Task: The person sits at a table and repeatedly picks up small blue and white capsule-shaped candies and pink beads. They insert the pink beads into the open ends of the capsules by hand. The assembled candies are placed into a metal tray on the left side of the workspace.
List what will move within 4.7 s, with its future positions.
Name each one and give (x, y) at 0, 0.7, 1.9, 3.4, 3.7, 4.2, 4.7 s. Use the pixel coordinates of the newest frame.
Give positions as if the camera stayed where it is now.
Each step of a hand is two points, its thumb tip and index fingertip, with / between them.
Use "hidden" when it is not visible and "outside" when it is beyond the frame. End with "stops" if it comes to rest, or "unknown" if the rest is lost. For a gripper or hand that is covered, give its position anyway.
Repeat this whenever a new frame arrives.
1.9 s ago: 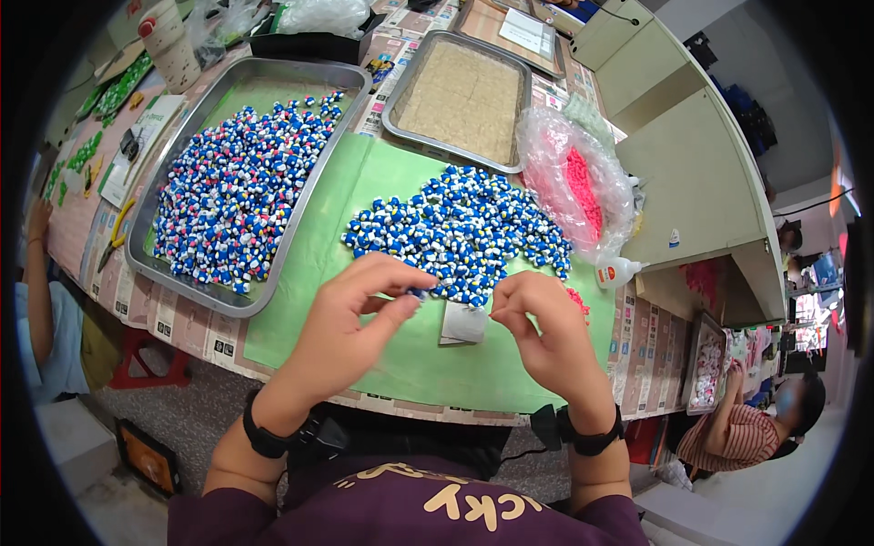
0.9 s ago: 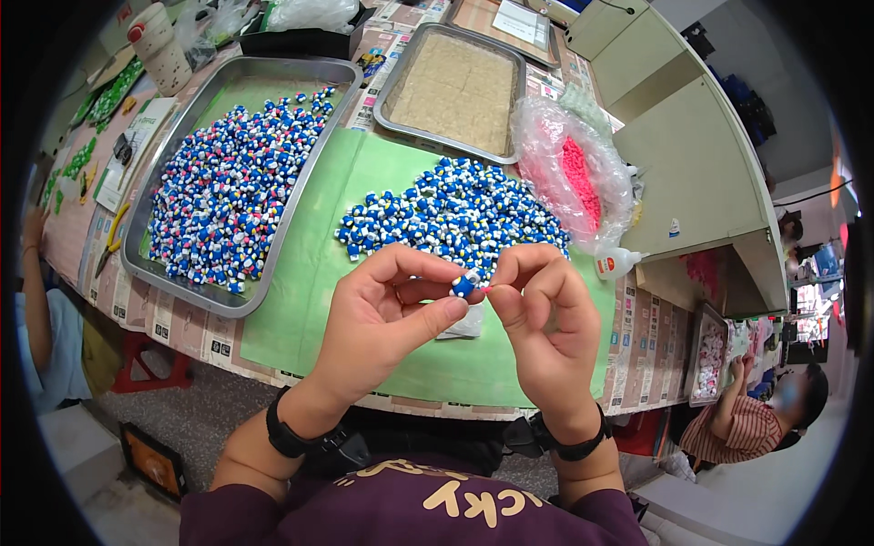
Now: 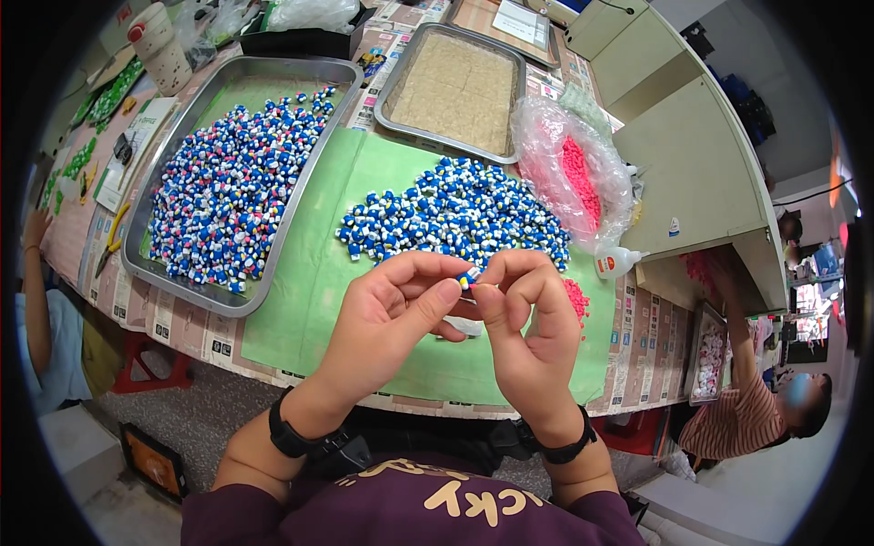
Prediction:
blue and white capsule: (467, 278) (453, 344) hidden hidden hidden hidden hidden
blue and white capsule: hidden hidden hidden hidden (397, 298) (436, 296) (462, 298)
left hand: (451, 285)/(466, 263) (443, 355)/(454, 326) (380, 283)/(392, 267) (450, 337)/(466, 328) (394, 311)/(412, 283) (425, 312)/(433, 280) (449, 321)/(448, 289)
right hand: (479, 289)/(507, 316) (464, 355)/(512, 354) (582, 337)/(589, 335) (497, 325)/(516, 327) (502, 310)/(508, 307) (500, 309)/(531, 315) (474, 309)/(508, 321)

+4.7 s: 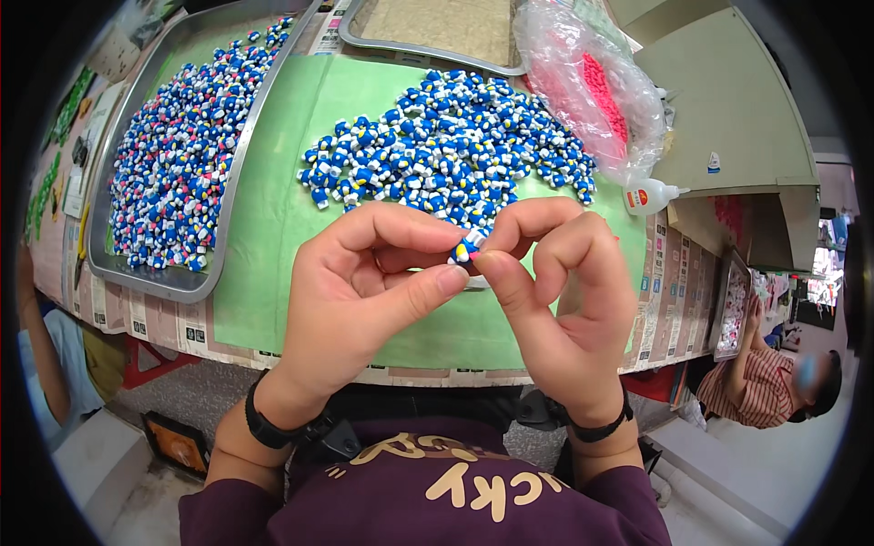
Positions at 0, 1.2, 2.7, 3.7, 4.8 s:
left hand: (449, 281)/(445, 237) (386, 239)/(396, 212) (514, 327)/(520, 321) (467, 275)/(472, 274) (369, 243)/(382, 205)
right hand: (484, 263)/(532, 282) (571, 256)/(571, 256) (532, 325)/(562, 343) (603, 260)/(614, 264) (516, 258)/(529, 259)

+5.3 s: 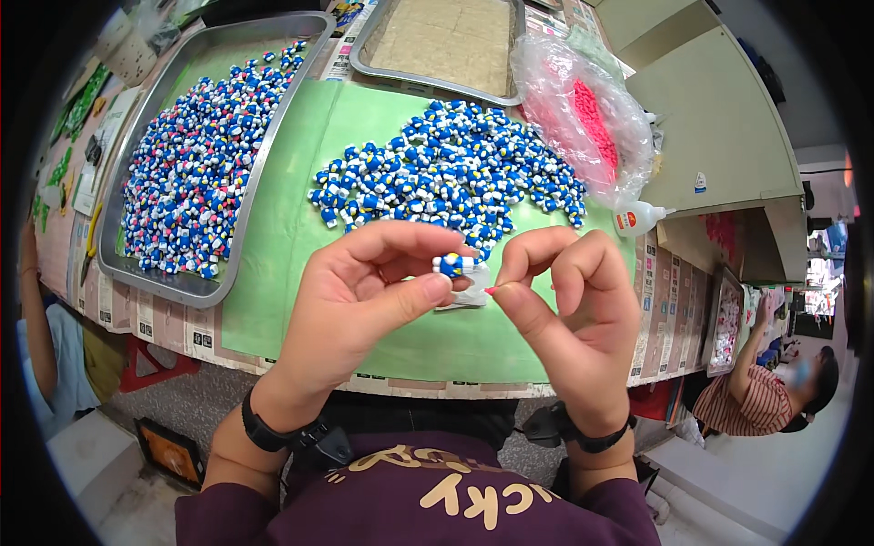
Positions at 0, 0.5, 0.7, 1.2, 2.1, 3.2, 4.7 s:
blue and white capsule: (452, 265) (467, 267) (473, 262) (187, 203) hidden hidden hidden
blue and white capsule: hidden hidden hidden hidden hidden (427, 273) (472, 264)
left hand: (439, 284)/(445, 238) (455, 294)/(457, 257) (454, 300)/(458, 270) (190, 216)/(178, 203) (390, 253)/(401, 232) (427, 289)/(449, 256) (458, 293)/(463, 263)
right hand: (504, 288)/(555, 297) (480, 281)/(518, 296) (473, 286)/(513, 297) (587, 275)/(598, 274) (558, 297)/(567, 295) (520, 296)/(529, 297) (477, 279)/(528, 297)

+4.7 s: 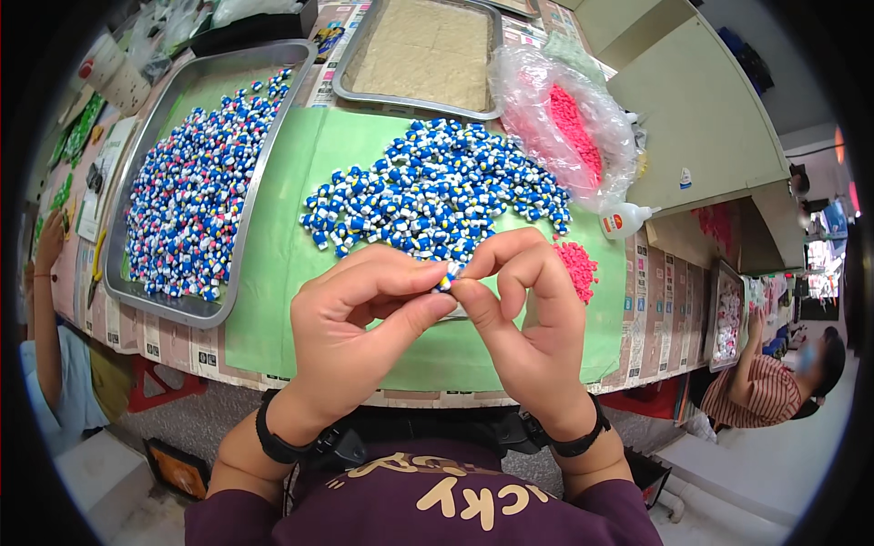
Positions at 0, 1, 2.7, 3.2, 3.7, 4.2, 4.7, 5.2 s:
blue and white capsule: hidden (410, 273) (410, 317) (402, 318) (380, 312) (362, 308) (347, 304) (391, 297)
pink bead: hidden hidden hidden hidden (473, 332) (482, 326) (491, 319) (500, 311)
left hand: (439, 305)/(440, 277) (389, 287)/(402, 265) (455, 323)/(468, 317) (456, 340)/(463, 326) (454, 343)/(462, 331) (410, 301)/(415, 279) (347, 316)/(346, 291) (379, 303)/(400, 283)
right hand: (456, 291)/(504, 305) (546, 284)/(547, 285) (476, 328)/(501, 342) (478, 334)/(500, 348) (484, 340)/(517, 339) (505, 288)/(500, 289) (494, 283)/(494, 287) (509, 306)/(556, 304)

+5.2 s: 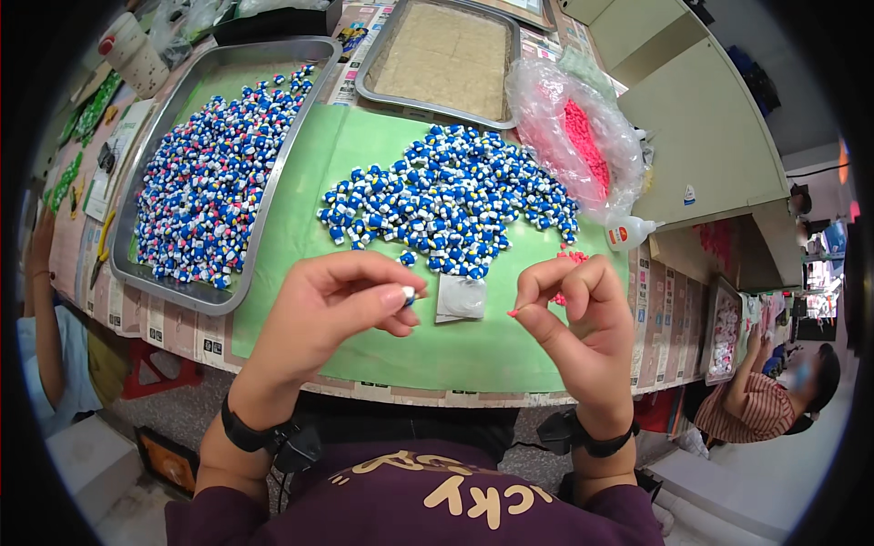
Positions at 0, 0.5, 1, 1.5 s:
blue and white capsule: (407, 295) (463, 282) (461, 291) (156, 212)
pink bead: (512, 313) (477, 296) hidden hidden
left hand: (396, 300)/(416, 282) (452, 299)/(464, 259) (448, 310)/(461, 276) (167, 225)/(155, 204)
right hand: (521, 308)/(565, 307) (484, 299)/(524, 307) (468, 307)/(512, 308) (573, 292)/(578, 288)

